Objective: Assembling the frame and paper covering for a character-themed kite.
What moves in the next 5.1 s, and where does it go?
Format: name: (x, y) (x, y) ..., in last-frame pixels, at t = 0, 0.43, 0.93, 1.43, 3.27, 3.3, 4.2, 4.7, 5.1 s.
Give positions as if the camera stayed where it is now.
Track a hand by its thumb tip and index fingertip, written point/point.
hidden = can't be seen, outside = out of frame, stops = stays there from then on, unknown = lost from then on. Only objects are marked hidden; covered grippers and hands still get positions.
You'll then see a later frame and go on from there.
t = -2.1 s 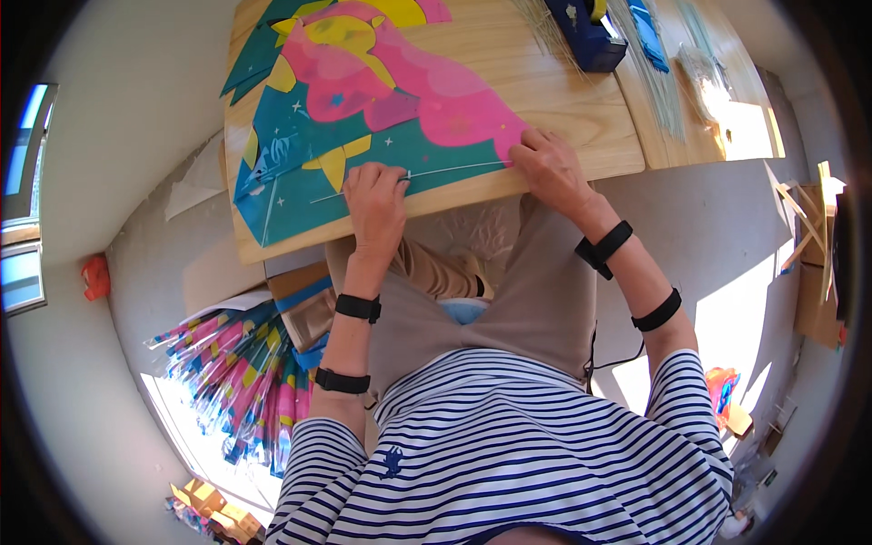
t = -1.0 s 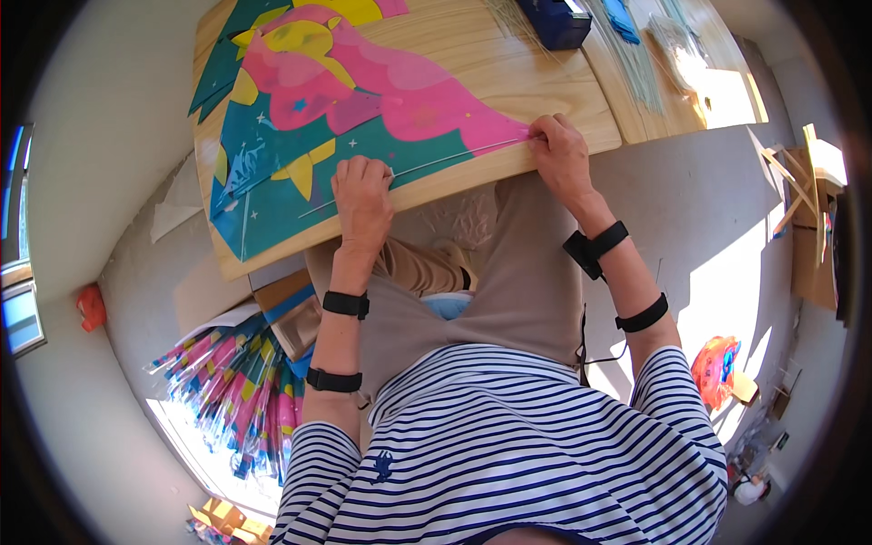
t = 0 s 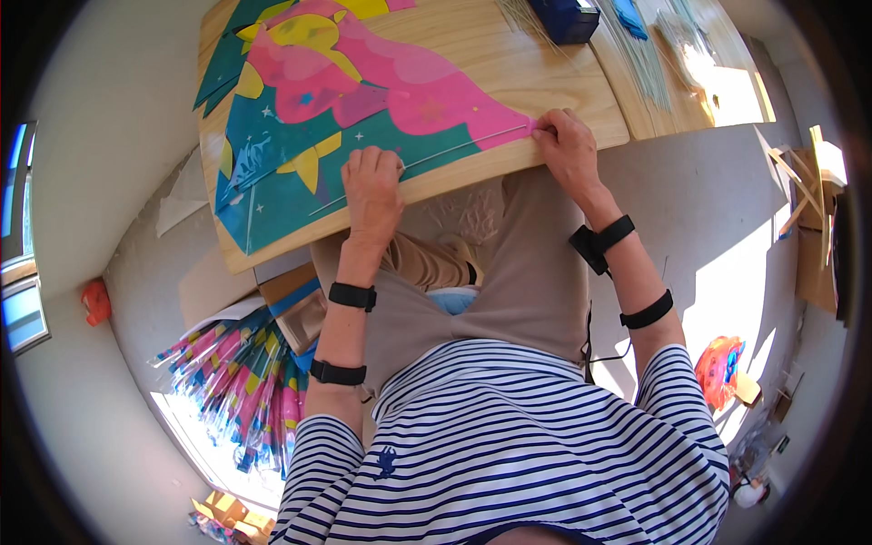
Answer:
thin white kite rod: (421, 159) (427, 159) (426, 159) (423, 161) (420, 163) (420, 162) (424, 160) (430, 154) (443, 166)
right hand: (538, 132)/(543, 128) (537, 127)/(542, 126) (536, 124)/(543, 122) (532, 123)/(542, 124) (522, 125)/(542, 128) (523, 125)/(541, 128) (532, 123)/(540, 125) (568, 71)/(571, 66) (575, 66)/(578, 63)

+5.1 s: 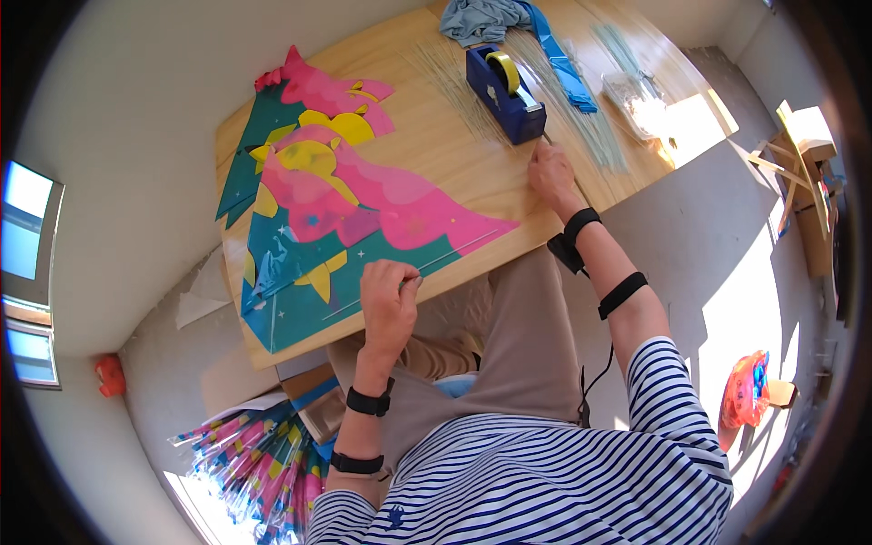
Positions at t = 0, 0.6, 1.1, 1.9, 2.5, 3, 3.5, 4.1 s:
thin white kite rod: (548, 140) (395, 260) (398, 271) (396, 286) (391, 302) (389, 296) (494, 253) (567, 231)
long strip of clear tape: hidden hidden hidden hidden hidden (521, 101) (591, 191) (600, 232)
left hand: (414, 281)/(414, 280) (391, 273)/(400, 257) (398, 282)/(398, 272) (384, 284)/(383, 280) (372, 295)/(372, 295) (373, 292)/(375, 291) (476, 239)/(478, 240) (554, 205)/(555, 208)
right hand: (534, 157)/(536, 154) (525, 307)/(529, 307) (530, 309)/(533, 307) (522, 322)/(523, 316) (530, 100)/(533, 98) (519, 96)/(526, 103) (633, 261)/(629, 266) (639, 314)/(636, 320)

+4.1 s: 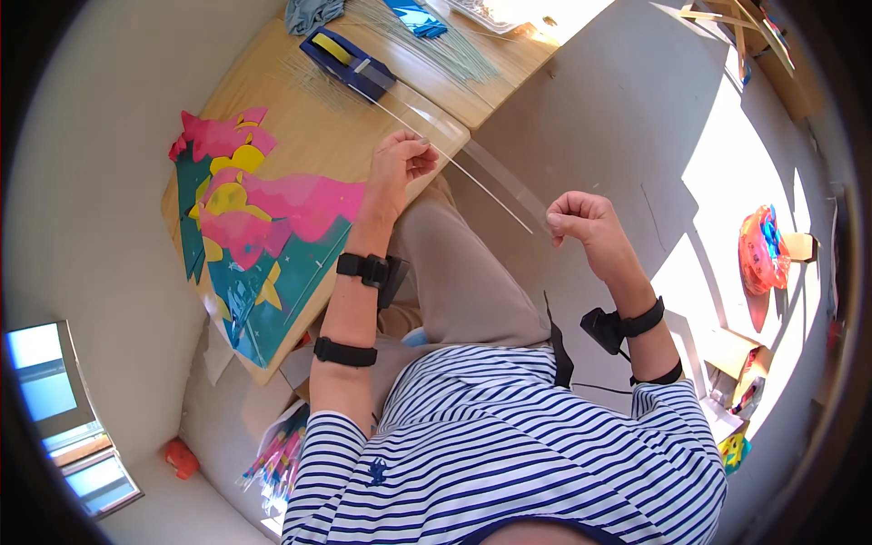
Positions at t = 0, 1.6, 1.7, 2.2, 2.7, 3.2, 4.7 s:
long strip of clear tape: (470, 147) (464, 148) (464, 148) (471, 152) (482, 157) (416, 204) (299, 311)
left hand: (423, 140)/(425, 143) (370, 85)/(372, 89) (369, 83)/(371, 87) (373, 79)/(374, 82) (388, 80)/(385, 82) (270, 187)/(271, 188) (227, 361)/(224, 361)
right hand: (552, 217)/(553, 223) (553, 220)/(551, 219) (552, 220)/(551, 219) (548, 221)/(546, 220) (562, 233)/(562, 230) (539, 235)/(538, 226) (409, 201)/(415, 200)

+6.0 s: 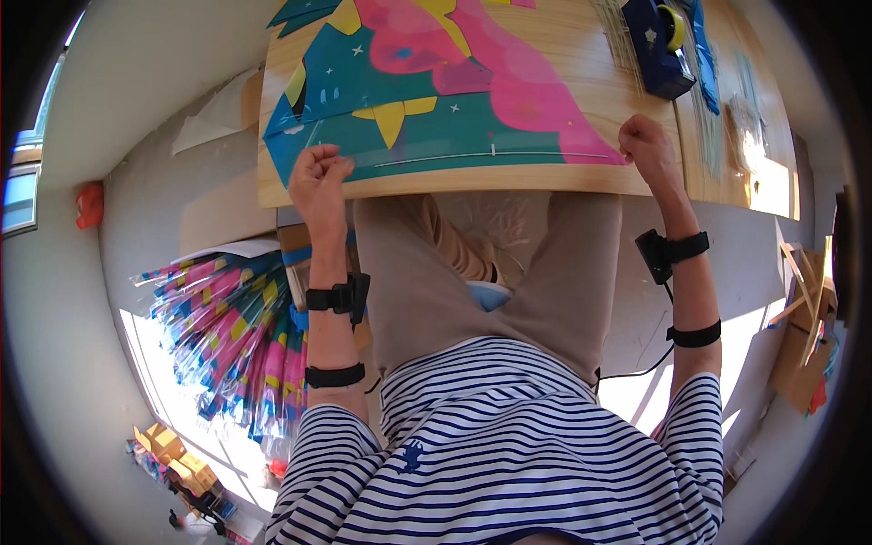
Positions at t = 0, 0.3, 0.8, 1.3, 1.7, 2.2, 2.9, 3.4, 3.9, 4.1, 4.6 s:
left hand: (348, 160)/(337, 151) (356, 165)/(345, 155) (358, 166)/(346, 156) (360, 165)/(347, 156) (360, 166)/(349, 156) (364, 166)/(351, 156) (366, 163)/(352, 156) (367, 162)/(352, 153) (380, 174)/(371, 156) (426, 202)/(410, 156) (426, 212)/(413, 156)
right hand: (623, 137)/(621, 138) (619, 142)/(617, 141) (617, 149)/(617, 149) (614, 148)/(617, 148) (614, 150)/(616, 151) (611, 151)/(616, 152) (611, 151)/(615, 151) (612, 151)/(616, 152) (613, 150)/(614, 151) (613, 149)/(614, 150) (624, 154)/(623, 153)

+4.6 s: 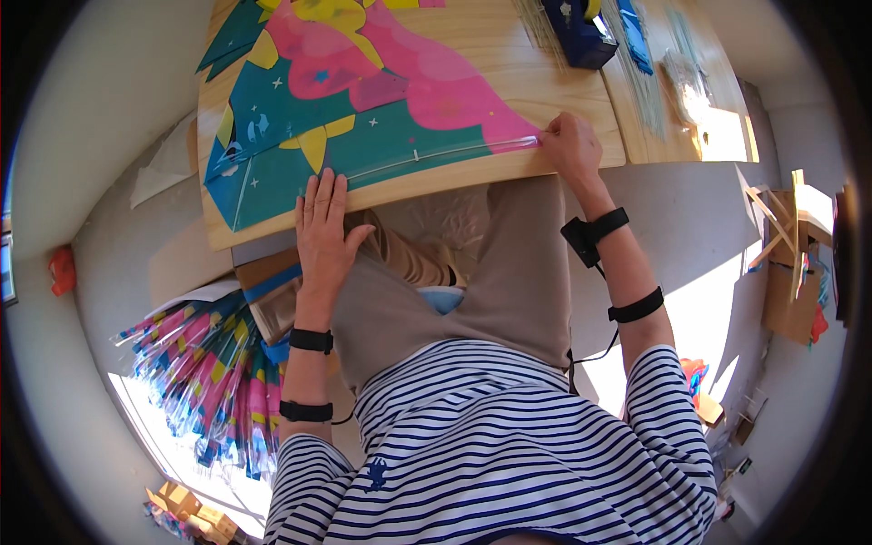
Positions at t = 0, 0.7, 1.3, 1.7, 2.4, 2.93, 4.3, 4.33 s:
right hand: (556, 133)/(555, 133) (428, 153)/(422, 151) (515, 143)/(510, 139) (545, 130)/(540, 127) (323, 187)/(320, 182) (351, 180)/(348, 176) (598, 28)/(595, 35) (599, 29)/(595, 35)

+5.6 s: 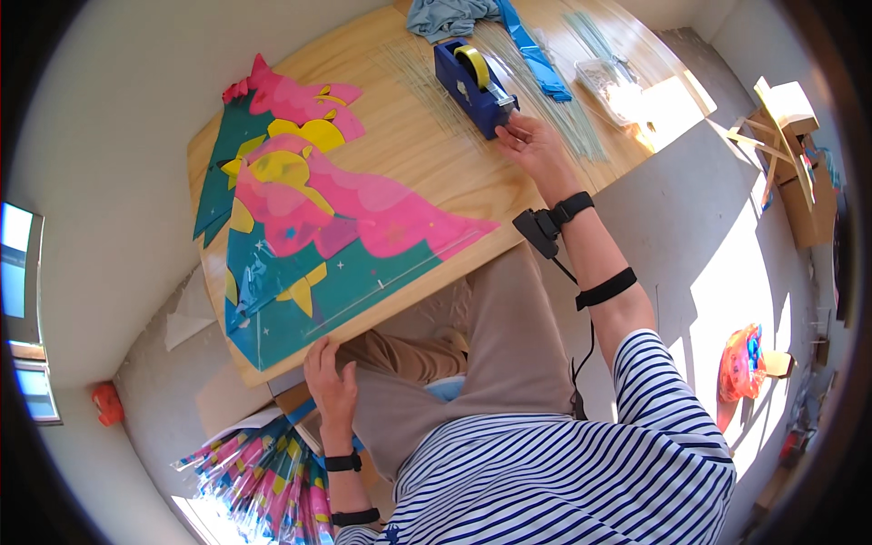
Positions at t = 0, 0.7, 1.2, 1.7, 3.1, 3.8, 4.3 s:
short piece of clear tape: (507, 116) (515, 120) (422, 195) (339, 258) (334, 247) (378, 279) (376, 287)
left hand: (351, 367)/(336, 346) (351, 366)/(337, 346) (356, 356)/(340, 338) (394, 348)/(380, 331) (410, 330)/(397, 314) stops
right hand: (515, 112)/(514, 116) (518, 123)/(517, 127) (427, 192)/(427, 190) (371, 269)/(375, 268) (374, 263)/(367, 264) (387, 277)/(383, 276) (385, 286)/(379, 284)

